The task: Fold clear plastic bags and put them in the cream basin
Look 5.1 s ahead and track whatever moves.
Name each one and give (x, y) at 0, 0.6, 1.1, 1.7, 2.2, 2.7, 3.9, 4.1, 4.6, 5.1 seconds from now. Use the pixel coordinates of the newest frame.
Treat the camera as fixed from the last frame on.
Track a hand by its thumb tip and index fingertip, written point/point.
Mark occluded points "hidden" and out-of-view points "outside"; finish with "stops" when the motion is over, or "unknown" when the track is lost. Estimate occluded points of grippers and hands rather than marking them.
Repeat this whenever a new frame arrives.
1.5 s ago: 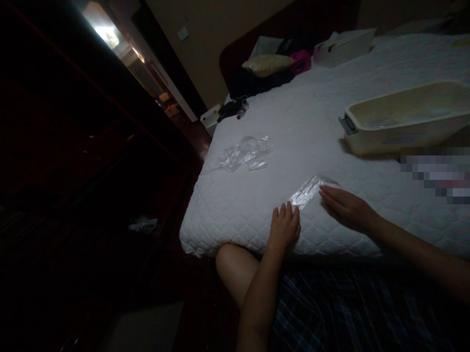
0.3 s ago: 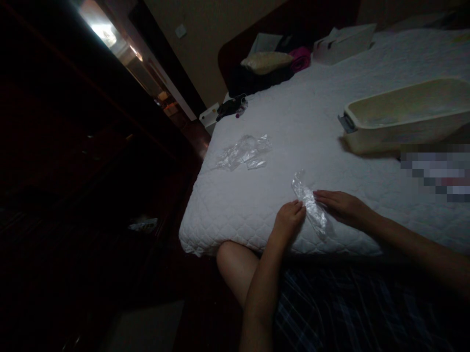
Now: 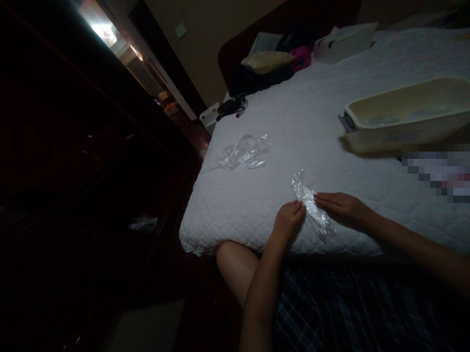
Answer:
clear plastic bag: (311, 204) (309, 203) (307, 192) (307, 194) (308, 194) (309, 194) (308, 191) (310, 192) (314, 201) (308, 199)
left hand: (304, 213)/(308, 208) (304, 211)/(305, 207) (304, 205)/(306, 209) (305, 204)/(307, 211) (306, 205)/(305, 210) (305, 206)/(302, 206) (308, 208)/(309, 199) (308, 209)/(307, 196) (312, 198)/(308, 200) (302, 196)/(301, 199)
right hand: (327, 208)/(314, 203) (325, 207)/(314, 205) (316, 203)/(318, 204) (316, 203)/(319, 203) (316, 205)/(313, 203) (316, 205)/(312, 205) (321, 206)/(314, 201) (323, 202)/(317, 199) (318, 191)/(314, 187) (324, 200)/(317, 192)

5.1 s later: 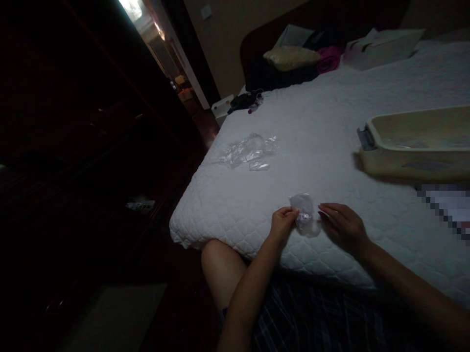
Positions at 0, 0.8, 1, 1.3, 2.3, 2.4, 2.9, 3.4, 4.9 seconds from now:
clear plastic bag: (306, 214) (309, 215) (308, 216) (308, 215) (313, 213) (314, 213) (311, 213) (312, 214) outside
left hand: (300, 210)/(298, 212) (307, 214)/(302, 216) (306, 213)/(301, 214) (306, 214)/(301, 215) (311, 222)/(306, 217) (313, 224)/(307, 217) (309, 219)/(305, 216) (309, 220)/(306, 215) (311, 216)/(302, 221)
right hand: (323, 218)/(317, 209) (319, 234)/(307, 231) (317, 239)/(305, 237) (315, 236)/(307, 234) (313, 220)/(319, 198) (313, 220)/(320, 197) (310, 212)/(309, 210) (311, 208)/(313, 213) outside

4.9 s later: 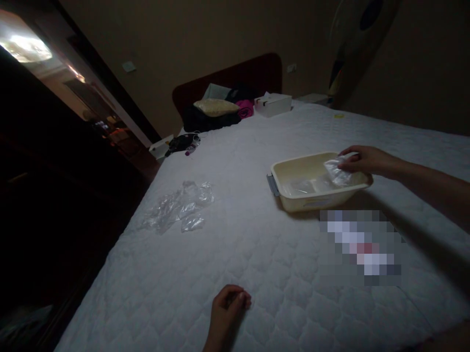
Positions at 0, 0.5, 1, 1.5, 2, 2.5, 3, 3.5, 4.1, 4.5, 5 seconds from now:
clear plastic bag: (338, 171) (329, 180) (328, 182) (325, 184) (328, 188) stops
clear plastic bag: (192, 224) (192, 224) (192, 224) (192, 224) (192, 224) (192, 224) (192, 224) (197, 226) (216, 264) (231, 275) (228, 283)
left hand: (246, 291)/(243, 294) (246, 290)/(243, 295) (245, 290)/(243, 296) (244, 291)/(243, 297) (245, 291)/(244, 295) (245, 296)/(247, 297) (219, 287)/(214, 277) (220, 285)/(216, 278) (219, 286)/(215, 278) (223, 287)/(214, 272) (230, 292)/(234, 283)
right hand: (336, 165)/(337, 158) (332, 175)/(330, 165) (336, 177)/(339, 179) (330, 177)/(335, 180) (323, 174)/(319, 175) (243, 270)/(236, 262) (228, 259)/(224, 249) (209, 237)/(205, 230) (226, 270)/(226, 269) (241, 276)/(244, 274) (229, 290)/(235, 289)

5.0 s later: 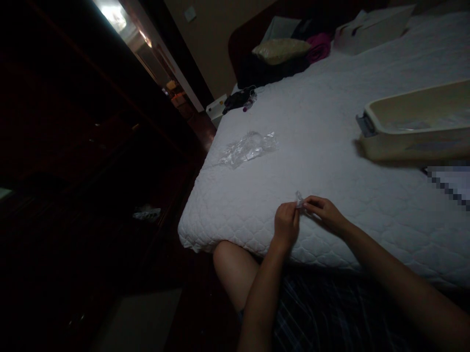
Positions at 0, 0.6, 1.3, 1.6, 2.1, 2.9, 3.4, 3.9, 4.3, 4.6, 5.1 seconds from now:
clear plastic bag: (300, 201) (298, 205) (299, 209) (291, 207) (296, 213) (303, 212) (302, 211) (301, 212) (299, 213) (299, 214) (304, 213)
left hand: (299, 210)/(302, 206) (275, 200)/(281, 209) (270, 199)/(276, 208) (270, 200)/(278, 207) (294, 210)/(287, 209) (284, 201)/(282, 200) (283, 201)/(283, 201) (281, 205)/(280, 205) (279, 214)/(277, 210) (283, 215)/(280, 206) (282, 208)/(283, 205)
right hand: (301, 205)/(303, 209) (317, 196)/(314, 200) (312, 217)/(320, 201) (297, 219)/(296, 209) (306, 208)/(302, 207) (326, 197)/(322, 194) (328, 193)/(325, 190) (316, 197)/(322, 187) (305, 200)/(309, 189) (308, 201)/(306, 197) (322, 198)/(319, 196)

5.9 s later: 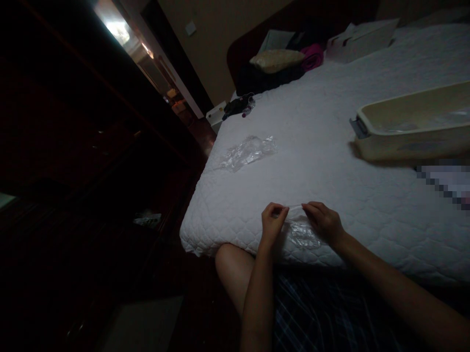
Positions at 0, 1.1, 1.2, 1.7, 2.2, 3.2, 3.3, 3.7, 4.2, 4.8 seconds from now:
clear plastic bag: (300, 229) (309, 206) (310, 207) (316, 206) (319, 208) (306, 199) (306, 200) (305, 197) (311, 204) (315, 205)
left hand: (288, 207)/(285, 210) (283, 207)/(277, 201) (285, 206)/(281, 206) (285, 208)/(285, 209) (286, 206)/(286, 207) (291, 214)/(290, 204) stops
right hand: (306, 210)/(301, 207) (318, 183)/(320, 186) (319, 182)/(320, 183) (325, 172)/(324, 173) (324, 175)/(323, 175) (311, 178)/(308, 172) (311, 184)/(308, 183) (326, 199)/(323, 203) (366, 226)/(347, 230) (371, 213)/(365, 217)

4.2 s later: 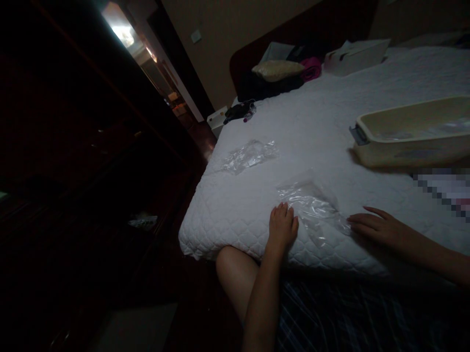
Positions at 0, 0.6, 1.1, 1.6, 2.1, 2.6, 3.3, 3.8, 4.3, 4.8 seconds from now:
left hand: (296, 219)/(294, 209) (296, 219)/(294, 209) (296, 218)/(292, 206) (297, 218)/(291, 206) (297, 218)/(291, 206) (296, 219)/(291, 207) (292, 222)/(292, 216) (293, 224)/(292, 218) (284, 221)/(289, 216) (284, 221)/(288, 216)
right hand: (368, 230)/(349, 234) (373, 217)/(367, 221) (326, 204)/(323, 197) (324, 202)/(328, 197) (350, 193)/(349, 184) (346, 193)/(345, 188) (355, 191)/(351, 189) (316, 210)/(309, 208) (307, 219)/(300, 218) (310, 215)/(304, 214)

